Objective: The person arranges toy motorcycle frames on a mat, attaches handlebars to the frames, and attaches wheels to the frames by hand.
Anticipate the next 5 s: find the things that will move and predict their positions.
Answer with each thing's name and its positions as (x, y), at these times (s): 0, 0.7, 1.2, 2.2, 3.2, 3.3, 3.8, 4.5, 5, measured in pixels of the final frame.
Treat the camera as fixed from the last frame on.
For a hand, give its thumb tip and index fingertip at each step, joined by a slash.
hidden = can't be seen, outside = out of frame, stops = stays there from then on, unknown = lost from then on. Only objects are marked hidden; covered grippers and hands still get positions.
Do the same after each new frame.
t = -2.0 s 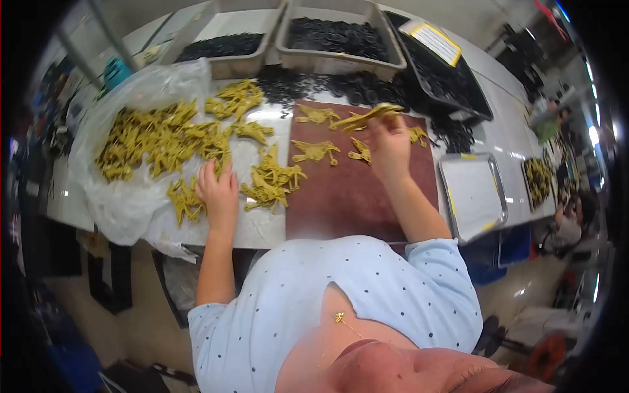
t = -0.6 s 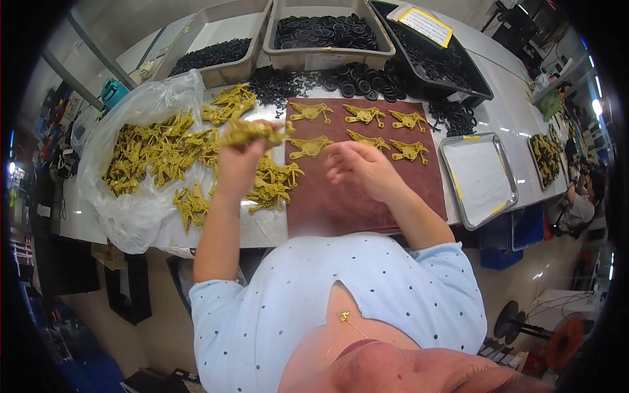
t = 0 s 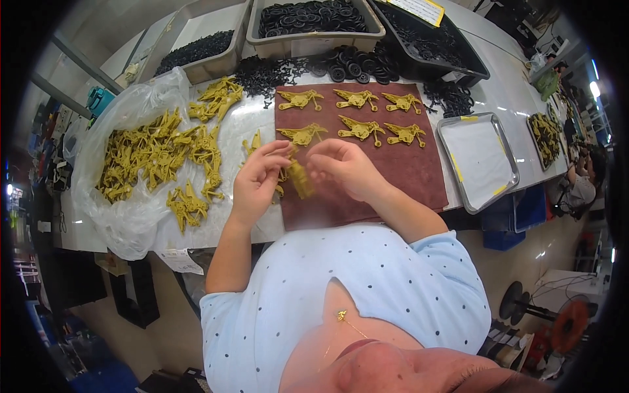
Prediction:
yellow toy motorcycle frame: (298, 177) (309, 169) (296, 171) (297, 177) (304, 191) stops
yellow toy motorcycle frame: hidden hidden hidden hidden (208, 166) (207, 164) (266, 175) (297, 181) (307, 192)
left hand: (277, 168)/(288, 163) (281, 197)/(277, 160) (312, 185)/(292, 149) (300, 187)/(283, 163) (222, 177)/(203, 170) (220, 177)/(201, 170) (282, 191)/(264, 163) (319, 208)/(302, 165) (313, 206)/(293, 172)
right hand: (314, 157)/(307, 157) (309, 180)/(318, 164) (305, 194)/(305, 179) (303, 185)/(302, 194) (331, 183)/(329, 160) (327, 179)/(326, 158) (299, 174)/(287, 173) (307, 188)/(301, 186) (315, 203)/(314, 200)

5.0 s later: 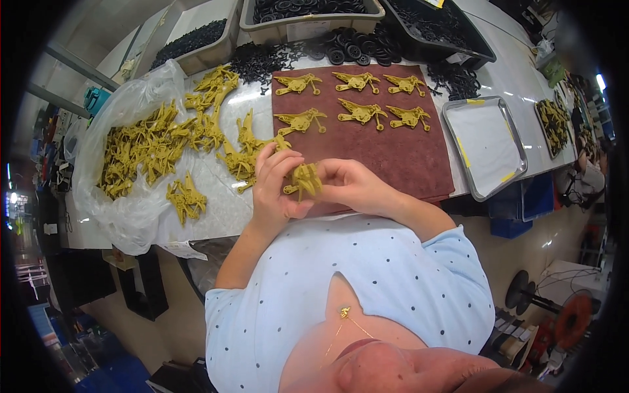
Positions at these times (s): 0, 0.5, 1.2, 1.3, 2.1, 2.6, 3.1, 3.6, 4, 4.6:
yellow toy motorcycle frame: (305, 180) (374, 160) stops
yellow toy motorcycle frame: hidden hidden (197, 130) (194, 129) (293, 139) (310, 167) (322, 165) (317, 178) (369, 127) (414, 159)
left hand: (311, 194)/(289, 159) (275, 167)/(240, 142) (222, 131)/(210, 124) (216, 129)/(204, 122) (288, 151)/(296, 126) (300, 168)/(302, 142) (321, 178)/(307, 147) (330, 194)/(317, 155) (190, 171)/(165, 155) (287, 172)/(277, 135)
right hand: (313, 191)/(312, 188) (391, 163)/(387, 167) (380, 163)/(388, 134) (377, 156)/(386, 130) (315, 176)/(312, 169) (333, 161)/(322, 157) (337, 178)/(325, 178) (330, 193)/(317, 186) (392, 145)/(382, 145) (433, 156)/(437, 164)

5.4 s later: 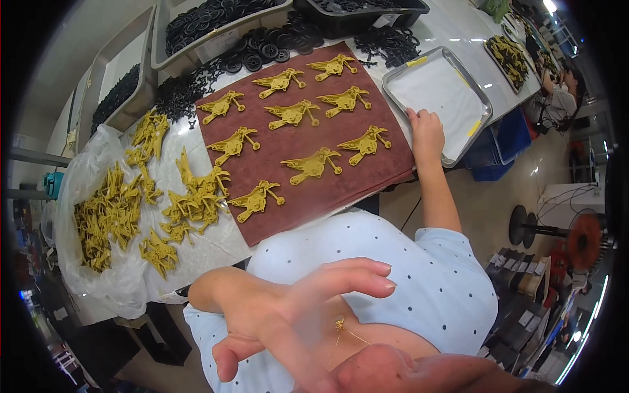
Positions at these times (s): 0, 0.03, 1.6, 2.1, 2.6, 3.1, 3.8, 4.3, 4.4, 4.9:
metal tray with white liner: (437, 103) (439, 103) (454, 102) stops
black toy handlebar: hidden hidden hidden hidden hidden (366, 55) (293, 54) (282, 69) stops
left hand: (231, 384)/outside (231, 382)/outside (339, 90)/(335, 70) (340, 93)/(334, 72) (338, 92)/(333, 73) (337, 95)/(332, 75) (304, 105)/(285, 84) unknown
right hand: (410, 111)/(419, 120) (411, 111)/(420, 119) (345, 54)/(336, 53) (347, 54)/(337, 54) (339, 55)/(332, 54) (373, 56)/(362, 54) (302, 59)/(292, 53) (289, 69)/(283, 67) stops

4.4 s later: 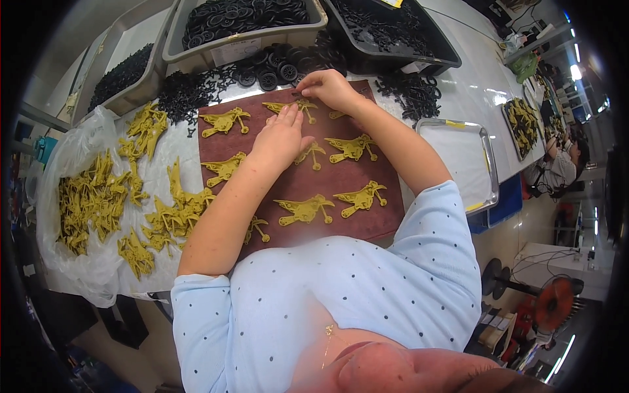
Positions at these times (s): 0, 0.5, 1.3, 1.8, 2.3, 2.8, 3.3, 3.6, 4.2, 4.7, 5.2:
black toy handlebar: hidden hidden hidden (396, 100) (302, 85) (233, 103) (228, 105) (225, 105) (233, 111) (233, 110) (236, 106)
right hand: (303, 94)/(297, 90) (305, 98)/(299, 92) (308, 90)/(301, 85) (394, 100)/(402, 98) (311, 87)/(303, 82) (241, 100)/(236, 94) (244, 102)/(238, 102) (240, 105)/(234, 103) (246, 108)/(251, 101) (240, 112)/(249, 106) (243, 108)/(244, 102)

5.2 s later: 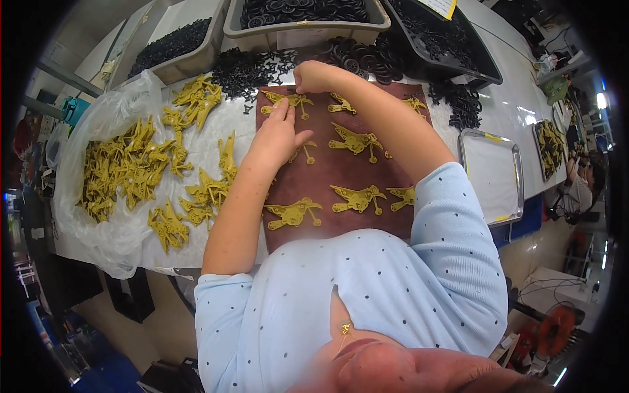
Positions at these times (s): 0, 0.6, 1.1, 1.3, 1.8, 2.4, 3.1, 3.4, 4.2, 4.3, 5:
black toy handlebar: hidden hidden hidden hidden hidden hidden hidden hidden (450, 119) (439, 114) (307, 141)
left hand: (309, 135)/(289, 106) (310, 136)/(288, 107) (308, 128)/(286, 104) (309, 131)/(288, 107) (299, 164)/(282, 132) (304, 190)/(289, 153) (304, 189)/(288, 152) (304, 189)/(288, 152) (306, 190)/(288, 150) (306, 194)/(288, 154) (302, 155)/(300, 143)
right hand: (299, 94)/(300, 89) (290, 97)/(300, 91) (286, 96)/(298, 89) (294, 84)/(301, 79) (456, 106)/(452, 98) (451, 115)/(466, 107) (455, 103)/(470, 96) (448, 123)/(460, 102) (447, 118)/(449, 113) (440, 113)/(442, 108) (317, 147)/(312, 139)

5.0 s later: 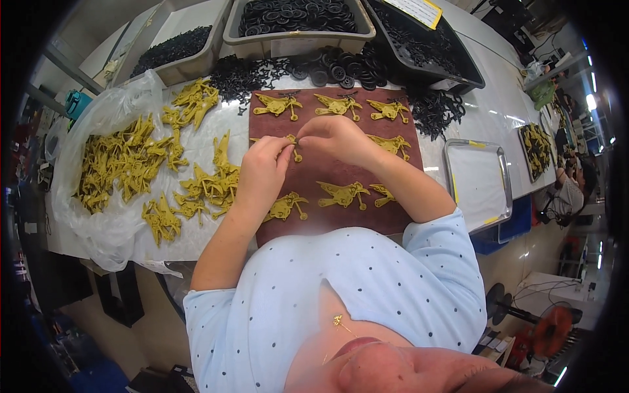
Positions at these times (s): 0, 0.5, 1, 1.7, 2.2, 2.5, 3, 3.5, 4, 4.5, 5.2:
black toy handlebar: (296, 138) (292, 123) (287, 131) stops
black toy handlebar: hidden hidden hidden hidden hidden hidden (416, 124) (401, 114) (371, 120) (349, 129) (346, 133)
left hand: (291, 151)/(289, 140) (301, 170)/(286, 146) (305, 180)/(287, 148) (306, 176)/(287, 148) (308, 172)/(287, 148) (301, 171)/(285, 149) (332, 171)/(323, 147) (335, 158)/(340, 137) (344, 172)/(343, 147) (344, 177)/(342, 147) (345, 178)/(342, 148)
right hand: (305, 144)/(300, 138) (293, 125)/(288, 118) (299, 132)/(292, 128) (287, 134)/(294, 130) (288, 135)/(295, 130) (319, 110)/(318, 104) (418, 131)/(421, 126) (403, 111)/(399, 110) (370, 118)/(367, 113) (352, 134)/(348, 128) (348, 134)/(346, 129)

